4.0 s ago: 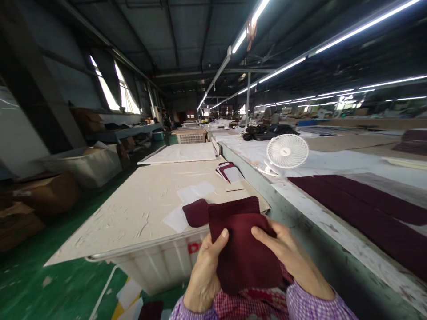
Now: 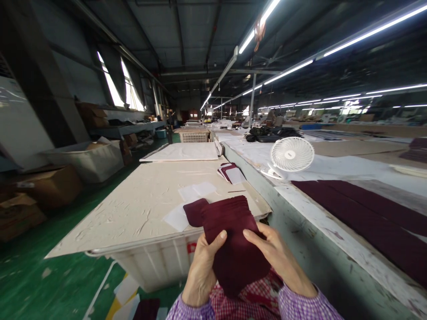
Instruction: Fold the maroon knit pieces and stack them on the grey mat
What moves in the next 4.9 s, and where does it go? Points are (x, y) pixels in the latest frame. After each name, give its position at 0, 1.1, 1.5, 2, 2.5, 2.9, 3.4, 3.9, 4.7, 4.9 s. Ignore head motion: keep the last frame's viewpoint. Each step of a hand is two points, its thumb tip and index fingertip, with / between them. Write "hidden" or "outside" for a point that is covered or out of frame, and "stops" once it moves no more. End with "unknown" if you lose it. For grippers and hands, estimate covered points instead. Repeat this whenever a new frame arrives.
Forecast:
bunch of maroon knit pieces: (235, 244) (239, 252) (237, 250) (238, 255) (236, 255) (237, 255) (235, 253) (230, 243) (235, 248) (236, 249)
left hand: (228, 231)/(229, 225) (230, 236)/(229, 228) (231, 237)/(230, 230) (232, 242)/(230, 233) (232, 243)/(232, 236) (234, 244)/(234, 235) (230, 237)/(229, 231) (224, 231)/(222, 227) (230, 236)/(228, 228) (228, 235)/(227, 228)
right hand: (245, 230)/(241, 235) (245, 231)/(247, 226) (244, 226)/(249, 231) (250, 230)/(249, 217) (247, 237)/(244, 226) (245, 239)/(243, 226) (247, 234)/(241, 217) (243, 230)/(240, 230) stops

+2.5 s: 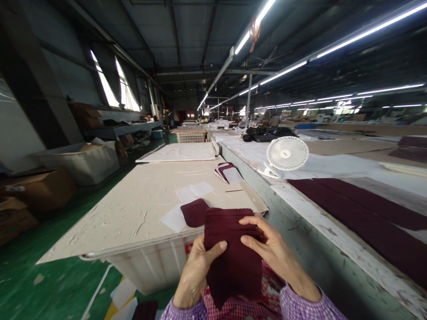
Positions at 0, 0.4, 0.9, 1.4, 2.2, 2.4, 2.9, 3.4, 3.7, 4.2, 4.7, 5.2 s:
bunch of maroon knit pieces: (233, 254) (233, 254) (232, 252) (227, 242) (232, 247) (233, 248) (235, 256) (228, 248) (230, 249) (232, 251) (235, 258) (233, 255)
left hand: (229, 242)/(229, 235) (230, 242)/(231, 234) (227, 236)/(226, 230) (220, 231)/(218, 227) (226, 235)/(224, 227) (225, 234)/(224, 227) (229, 240)/(228, 232) (221, 233)/(220, 227) (224, 236)/(221, 227) (223, 234)/(222, 226) (229, 241)/(228, 233) (228, 240)/(228, 233)
right hand: (243, 236)/(240, 224) (241, 237)/(240, 225) (244, 233)/(237, 216) (240, 229)/(237, 229) (240, 227)/(236, 229) (240, 228)/(236, 228) (244, 231)/(244, 218) (238, 232)/(233, 229) (239, 233)/(234, 233) (240, 233)/(234, 229) (245, 232)/(244, 218) (242, 235)/(241, 222)

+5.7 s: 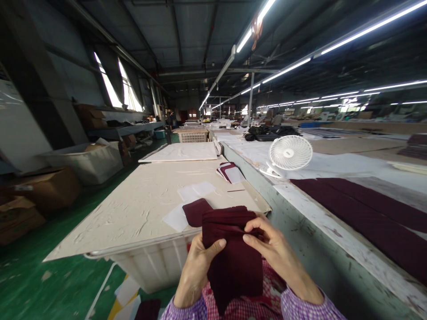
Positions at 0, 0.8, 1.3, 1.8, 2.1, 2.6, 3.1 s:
left hand: (227, 240)/(227, 234) (221, 233)/(218, 226) (221, 234)/(219, 226) (224, 236)/(221, 226) (224, 233)/(221, 225) (231, 243)/(230, 233) (219, 231)/(216, 226)
right hand: (244, 234)/(244, 233) (239, 237)/(238, 233) (239, 231)/(234, 235) (241, 232)/(240, 238) (240, 233)/(249, 244) (244, 233)/(244, 214) (234, 234)/(235, 225)

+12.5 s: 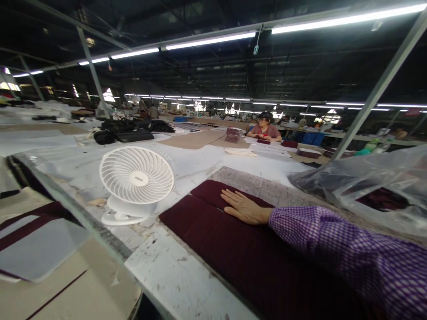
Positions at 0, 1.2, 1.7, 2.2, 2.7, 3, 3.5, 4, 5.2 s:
right hand: (224, 210)/(220, 196) (274, 232)/(265, 225) unknown

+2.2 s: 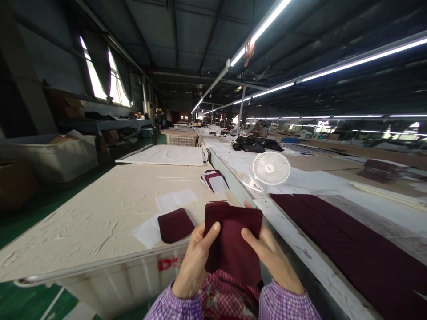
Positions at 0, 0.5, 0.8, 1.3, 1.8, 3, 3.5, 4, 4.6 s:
bunch of maroon knit pieces: (232, 242) (238, 239) (238, 256) (238, 264) (242, 267) (237, 261) (240, 262) (242, 262) (245, 264)
left hand: (221, 221)/(225, 216) (228, 233)/(229, 222) (229, 239)/(231, 231) (228, 247)/(228, 238) (234, 253)/(233, 244) (227, 243)/(231, 240) (214, 229)/(228, 227) (211, 226)/(233, 227) (215, 229)/(230, 227)
right hand: (241, 225)/(244, 204) (247, 227)/(255, 205) (254, 232)/(266, 209) (263, 245)/(261, 238) (269, 236)/(266, 236) (253, 248)/(254, 254) (252, 242)/(255, 252) (256, 245)/(255, 250) (257, 244)/(249, 239)

